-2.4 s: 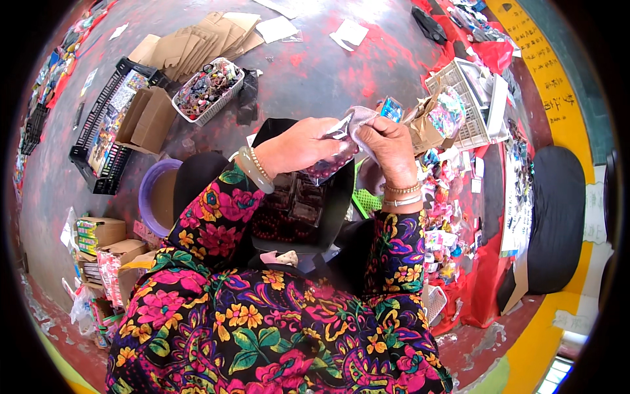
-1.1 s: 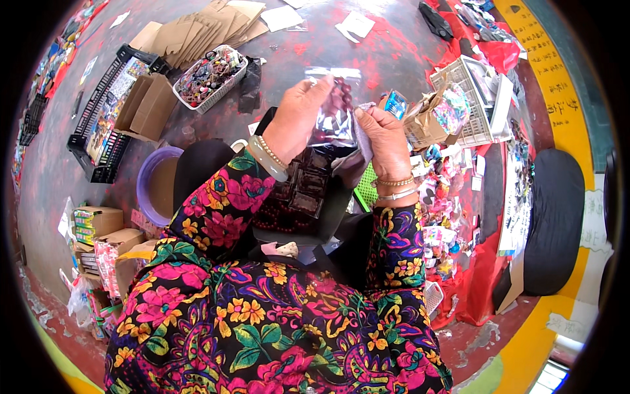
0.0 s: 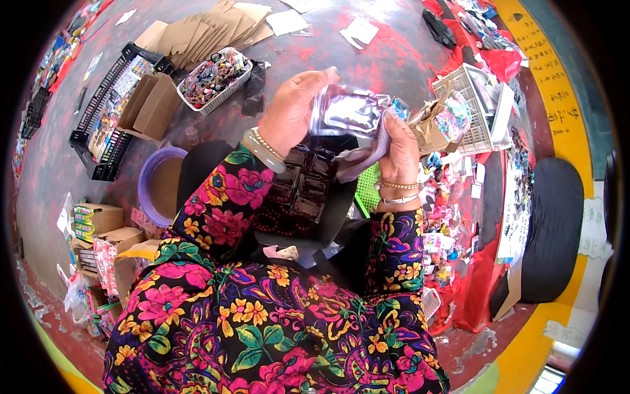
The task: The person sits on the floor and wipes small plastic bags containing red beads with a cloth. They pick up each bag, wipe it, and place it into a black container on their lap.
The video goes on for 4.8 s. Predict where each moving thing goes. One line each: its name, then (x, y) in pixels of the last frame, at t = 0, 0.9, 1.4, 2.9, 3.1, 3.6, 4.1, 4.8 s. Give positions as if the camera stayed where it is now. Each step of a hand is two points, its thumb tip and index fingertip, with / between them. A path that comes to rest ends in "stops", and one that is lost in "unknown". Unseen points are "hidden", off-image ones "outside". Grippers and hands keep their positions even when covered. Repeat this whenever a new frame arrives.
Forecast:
lilac cleaning cloth: (366, 155) (360, 157) (389, 150) (405, 158) (429, 187) (417, 228) (391, 226) (388, 224)
clear bag of red beads: (348, 111) (350, 110) (188, 57) (267, 213) (272, 214) stops
left hand: (327, 77)/(340, 80) (335, 89)/(344, 89) (184, 53)/(193, 48) (265, 194)/(263, 195) (295, 167)/(289, 166) (322, 154)/(321, 147) (329, 172)/(331, 163) (327, 182)/(328, 173)
right hand: (389, 112)/(383, 113) (380, 116)/(376, 115) (423, 124)/(415, 120) (442, 133)/(429, 129) (453, 169)/(444, 175) (424, 224)/(421, 221) (371, 225)/(374, 220) (365, 218)/(373, 215)

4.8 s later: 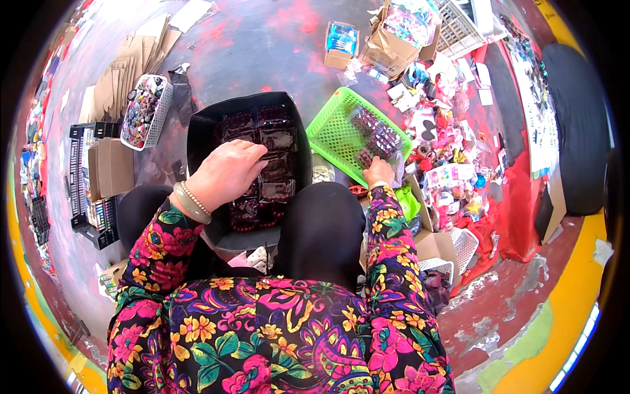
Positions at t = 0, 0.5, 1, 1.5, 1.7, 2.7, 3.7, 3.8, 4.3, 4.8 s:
lilac cleaning cloth: (396, 167) (376, 174) (240, 174) (332, 121) (328, 111) (332, 101) (311, 89) (311, 90) (312, 101) (301, 49)
clear bag of red beads: (366, 158) (328, 138) (109, 175) (109, 169) (111, 173) (102, 214) (94, 241) (97, 239) (97, 215) (88, 228)
left hand: (262, 166)/(261, 154) (271, 125)/(290, 115) (184, 97)/(216, 77) (172, 108)/(195, 88) (180, 110)/(195, 95) (208, 124)/(223, 117) (233, 144)/(251, 132) (234, 143)/(253, 132) (195, 125)/(217, 110) (202, 127)/(223, 114)
right hand: (367, 169)/(375, 163) (395, 128)/(385, 116) (223, 111)/(235, 107) (331, 84)/(320, 73) (336, 68)/(329, 64) (355, 43)/(350, 36) (313, 48)/(301, 45) (312, 49)/(300, 46) (310, 84)/(311, 63) (320, 56)/(303, 52)

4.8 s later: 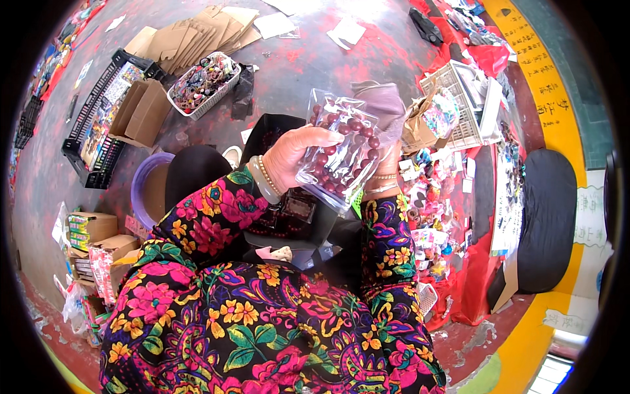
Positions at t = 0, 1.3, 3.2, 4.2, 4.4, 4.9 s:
lilac cleaning cloth: (384, 110) (368, 139) (379, 125) (396, 136) (411, 137) (376, 163)
clear bag of red beads: (341, 151) (348, 127) (352, 138) (380, 114) (392, 119) (346, 130)
clear bag of red beads: hidden (327, 115) (334, 166) (335, 156) (330, 151) (329, 163)
left hand: (332, 133)/(350, 133) (320, 109)/(319, 85) (347, 158)/(349, 150) (346, 143)/(350, 139) (337, 145)/(345, 141) (330, 105)/(354, 140)
right hand: (396, 123)/(381, 112) (371, 119)/(372, 114) (379, 123)/(390, 109) (403, 124)/(400, 116) (412, 130)/(411, 122) (348, 147)/(358, 125)

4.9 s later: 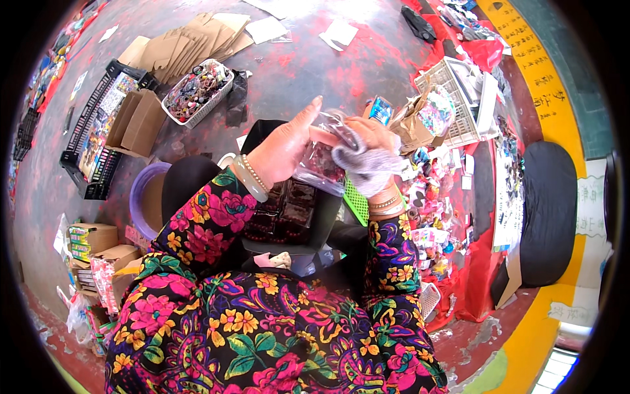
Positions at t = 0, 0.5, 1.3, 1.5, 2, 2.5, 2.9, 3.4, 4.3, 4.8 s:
lilac cleaning cloth: (368, 164) (338, 164) (339, 155) (352, 142) (352, 139) (383, 134) (405, 134) (394, 144) (390, 133) (324, 128)
clear bag of red beads: (337, 133) (320, 144) (334, 134) (334, 134) (341, 144) (347, 152) (345, 118) (349, 126) (340, 110) (348, 118)
clear bag of red beads: (320, 167) (310, 164) (320, 178) (321, 173) (324, 178) (325, 179) (322, 160) (318, 164) (324, 155) (315, 173)
left hand: (318, 108)/(345, 143) (315, 120)/(332, 127) (334, 151)/(347, 140) (335, 153)/(350, 144) (336, 154)/(351, 143) (338, 159)/(352, 142) (320, 127)/(331, 123) (327, 129)/(333, 141) (322, 120)/(333, 119) (328, 139)/(337, 133)
right hand: (340, 149)/(348, 127) (344, 152)/(341, 121) (343, 136)/(349, 110) (369, 125)/(380, 106) (357, 129)/(379, 115) (414, 121)/(399, 118) (445, 129)/(423, 117) (387, 134)/(395, 116) (402, 129)/(405, 116) (333, 154)/(328, 116)

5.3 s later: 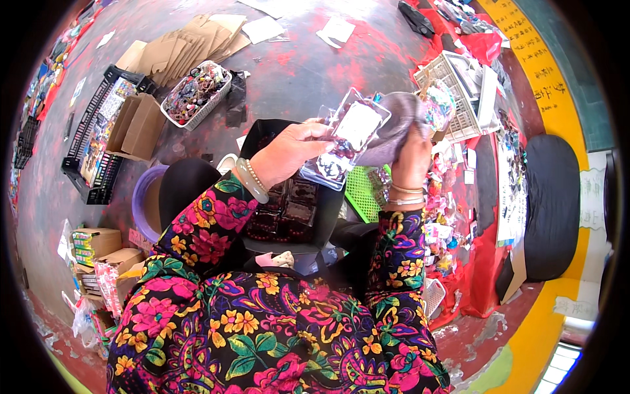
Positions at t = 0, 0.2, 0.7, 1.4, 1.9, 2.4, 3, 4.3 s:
lilac cleaning cloth: (396, 126) (395, 129) (391, 131) (386, 151) (368, 158) (294, 219) hidden (322, 123)
clear bag of red beads: (356, 123) (356, 125) (358, 136) (329, 115) (377, 110) (294, 225) (289, 229) (286, 230)
clear bag of red beads: (326, 167) (326, 169) (327, 178) (310, 156) (311, 129) (296, 115) (302, 127) (310, 134)
left hand: (329, 148)/(340, 141) (330, 147)/(341, 142) (334, 153)/(345, 148) (313, 128)/(323, 127) (312, 111)/(320, 111) (286, 99)/(295, 91) (292, 110)/(304, 102) (316, 118)/(330, 102)
right hand: (413, 122)/(406, 114) (414, 121)/(402, 110) (401, 121)/(396, 111) (388, 130)/(382, 119) (384, 129)/(379, 121) (304, 214)/(302, 210) (297, 227)/(300, 225) (320, 138)/(331, 96)

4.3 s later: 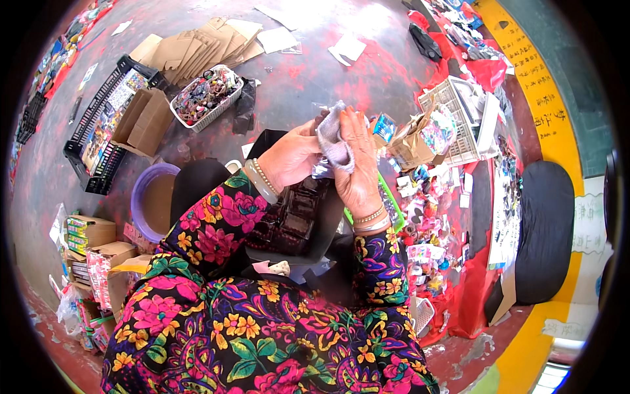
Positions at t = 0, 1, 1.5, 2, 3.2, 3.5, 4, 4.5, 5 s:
lilac cleaning cloth: (335, 138) (357, 135) (366, 153) (387, 161) (408, 161) (337, 138) (360, 145) (385, 143) (381, 134)
clear bag of red beads: (321, 148) (333, 159) (344, 142) (370, 139) (337, 131) (320, 137) (337, 137) (345, 138) (345, 127)
clear bag of red beads: hidden hidden (318, 123) (317, 132) (307, 164) (312, 174) (328, 184) (323, 171) (318, 169)
left hand: (329, 132)/(342, 118) (340, 153)/(352, 129) (330, 130)/(339, 119) (318, 123)/(309, 86) (321, 122)/(323, 133) (320, 125)/(328, 135) (341, 143)/(349, 149) (332, 130)/(342, 138) (334, 127)/(335, 141)
right hand: (331, 152)/(346, 112) (360, 142)/(379, 110) (369, 138)/(369, 127) (397, 137)/(399, 128) (441, 147)/(427, 141) (338, 167)/(361, 121) (366, 137)/(387, 129) (411, 136)/(390, 125) (378, 144)/(382, 132)

